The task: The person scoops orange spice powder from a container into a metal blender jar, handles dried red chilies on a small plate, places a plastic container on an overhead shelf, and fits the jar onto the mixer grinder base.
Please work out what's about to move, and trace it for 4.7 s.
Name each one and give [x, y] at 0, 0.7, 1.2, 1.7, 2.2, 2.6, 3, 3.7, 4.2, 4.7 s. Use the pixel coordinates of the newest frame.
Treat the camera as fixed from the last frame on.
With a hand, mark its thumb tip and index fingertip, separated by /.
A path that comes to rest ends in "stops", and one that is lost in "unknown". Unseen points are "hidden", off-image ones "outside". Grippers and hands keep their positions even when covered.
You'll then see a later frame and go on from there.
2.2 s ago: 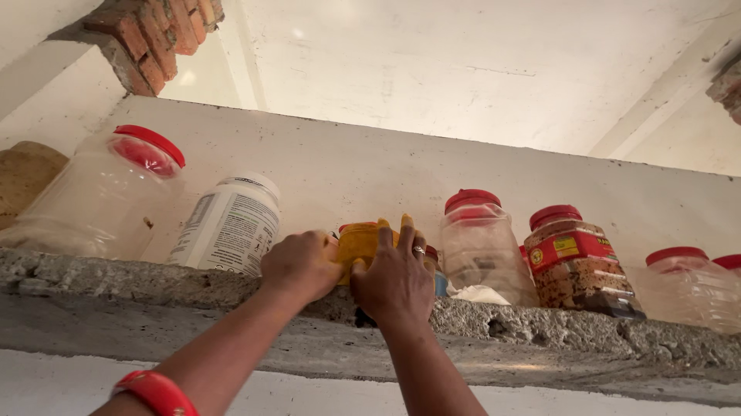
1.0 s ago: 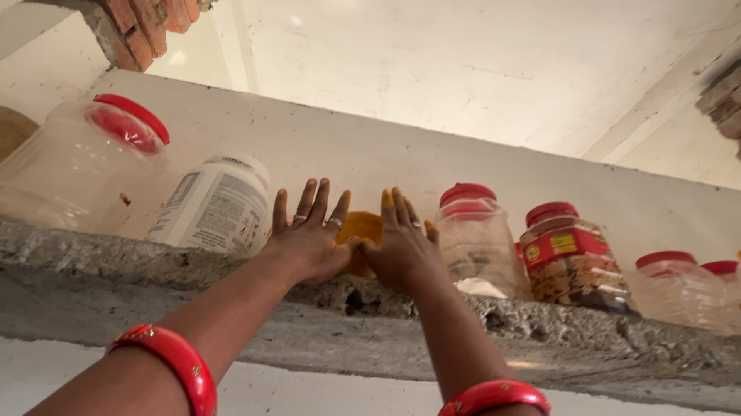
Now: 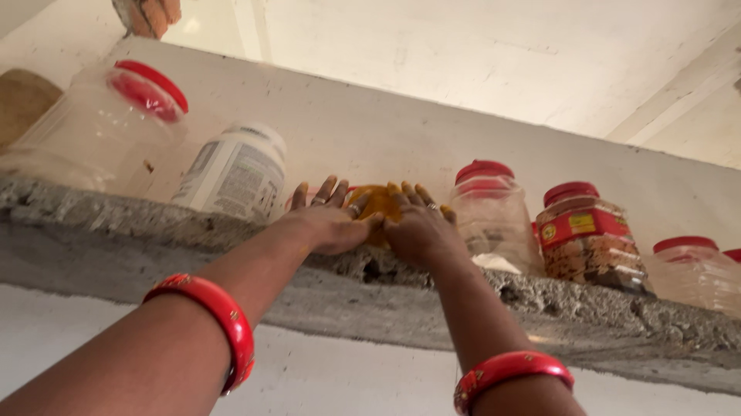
left hand: [376, 222]/[362, 197] [360, 396]/[370, 284] unknown
right hand: [385, 215]/[396, 182] [356, 347]/[370, 250] unknown

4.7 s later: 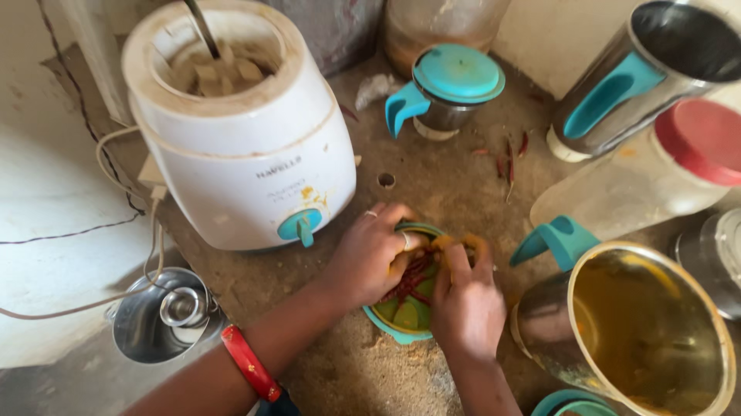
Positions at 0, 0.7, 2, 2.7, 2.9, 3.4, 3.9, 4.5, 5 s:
left hand: [404, 257]/[420, 244] [412, 266]/[421, 257] [419, 259]/[420, 246] [400, 263]/[408, 251] [403, 270]/[409, 257] [411, 282]/[420, 268] [411, 286]/[423, 278] [402, 277]/[414, 266] [402, 271]/[407, 263]
right hand: [446, 266]/[447, 246] [444, 276]/[444, 264] [457, 239]/[453, 225] [434, 290]/[440, 271] [435, 295]/[439, 281] [442, 286]/[440, 272] [448, 290]/[438, 277] [409, 311]/[412, 287] [426, 305]/[423, 285]

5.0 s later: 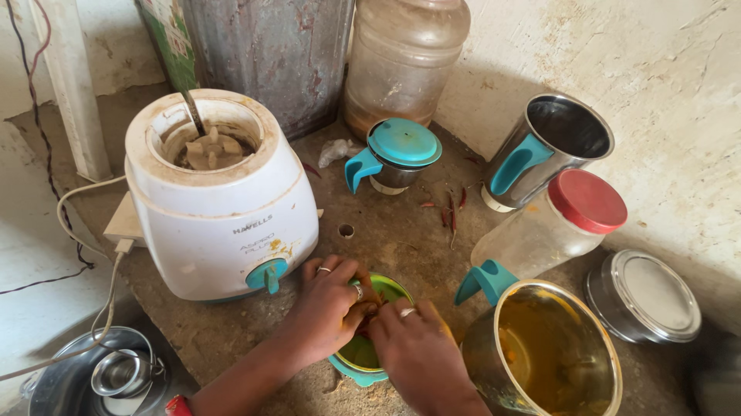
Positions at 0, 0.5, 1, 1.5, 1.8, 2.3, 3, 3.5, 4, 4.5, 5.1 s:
pile of dried red chilies: [370, 321] [370, 326] [373, 326] [372, 331] [371, 334] [376, 335] [380, 338] [379, 340] [380, 338] [379, 325] [373, 323]
left hand: [364, 313]/[368, 305] [370, 294]/[374, 283] [368, 301]/[374, 291] [370, 321]/[369, 312] [373, 319]/[374, 313] [365, 324]/[383, 320] [374, 323]/[372, 315] [369, 330]/[370, 318] [369, 329]/[371, 314] [368, 314]/[362, 306] [362, 306]/[354, 301]
right hand: [386, 343]/[383, 325] [395, 307]/[403, 305] [398, 317]/[397, 307] [382, 326]/[388, 309] [389, 317]/[398, 308] [411, 328]/[399, 319] [399, 319]/[400, 309] [390, 328]/[393, 311] [389, 329]/[394, 311] [404, 334]/[401, 317] [397, 337]/[399, 332]

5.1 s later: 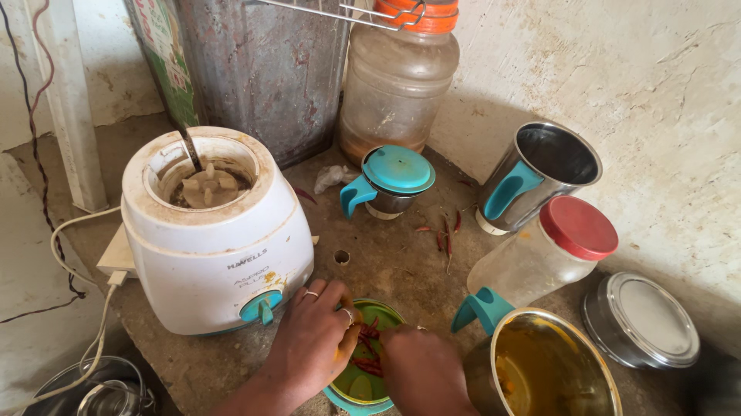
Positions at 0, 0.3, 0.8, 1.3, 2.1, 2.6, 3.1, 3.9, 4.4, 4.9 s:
small bunch of dried red chilies: [445, 240] [445, 240] [445, 240] [455, 241] [437, 251] [423, 266] [408, 278] [396, 270] [391, 283] [390, 285]
left hand: [357, 330]/[349, 325] [357, 324]/[352, 319] [405, 275]/[411, 267] [446, 266]/[461, 260] [423, 256]/[428, 257] [411, 270]/[410, 270] [407, 281]/[405, 277] [390, 269]/[399, 264] [380, 286]/[386, 280] [375, 293]/[385, 285]
right hand: [392, 361]/[394, 357] [376, 356]/[378, 332] [379, 363]/[392, 315] [376, 344]/[384, 308] [374, 342]/[381, 305] [377, 356]/[383, 316] [374, 351]/[376, 311] [390, 325]/[393, 303] [408, 304]/[412, 301] [405, 302]/[409, 298]

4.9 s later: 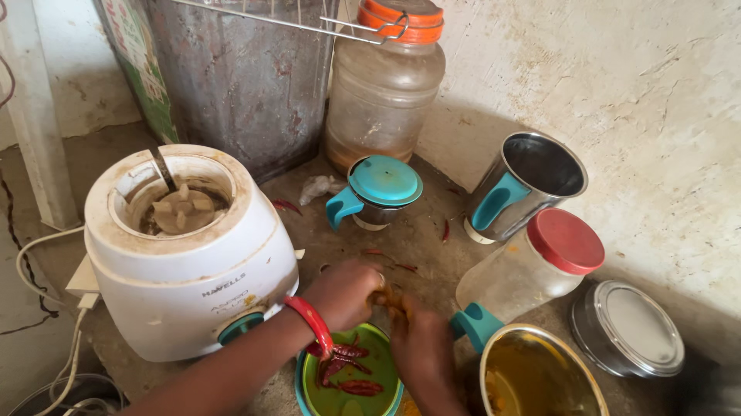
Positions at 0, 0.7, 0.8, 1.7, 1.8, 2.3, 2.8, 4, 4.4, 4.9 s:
curved dried red chili: [446, 231] [446, 231] [446, 231] [446, 231] [446, 231] [446, 231] [446, 231] [446, 231] [458, 230] [417, 273]
left hand: [366, 306]/[376, 297] [385, 289]/[394, 283] [387, 292]/[396, 284] [391, 294]/[386, 288] [401, 276]/[402, 268] [411, 262]/[409, 258] [374, 309]/[378, 305] [456, 257]/[447, 249] [445, 249]/[441, 244] [408, 297]/[400, 297]
right hand: [397, 313]/[401, 309] [390, 304]/[394, 287] [392, 302]/[397, 286] [411, 323]/[406, 286] [410, 319]/[412, 285] [406, 322]/[415, 286] [397, 313]/[392, 307] [389, 331]/[392, 293] [394, 320]/[395, 295] [422, 297]/[404, 289]

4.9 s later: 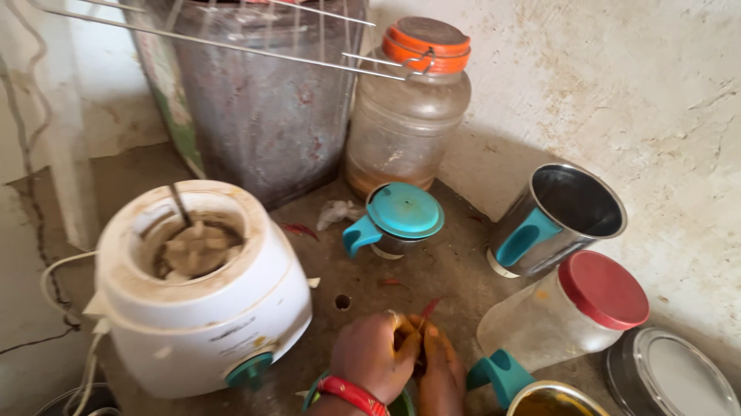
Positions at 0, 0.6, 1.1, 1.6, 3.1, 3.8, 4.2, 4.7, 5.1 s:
curved dried red chili: [428, 310] [396, 317] [397, 329] [388, 380] hidden hidden hidden hidden hidden
small dried red chili: [389, 282] [389, 282] [389, 282] [389, 282] hidden [379, 374] [377, 390] [351, 387] hidden
left hand: [417, 339]/[409, 337] [409, 329]/[412, 341] [404, 322]/[411, 335] [391, 399]/[381, 389] [395, 281]/[396, 282] [364, 374]/[374, 372] [371, 394]/[371, 384] [367, 396]/[367, 386] [332, 403]/[317, 387]
right hand: [433, 332]/[414, 322] [404, 351]/[393, 342] [418, 351]/[403, 355] [426, 340]/[422, 336] [423, 334]/[428, 315] [392, 375]/[388, 367] [398, 392]/[391, 381] [407, 374]/[409, 350] [398, 399]/[401, 369]

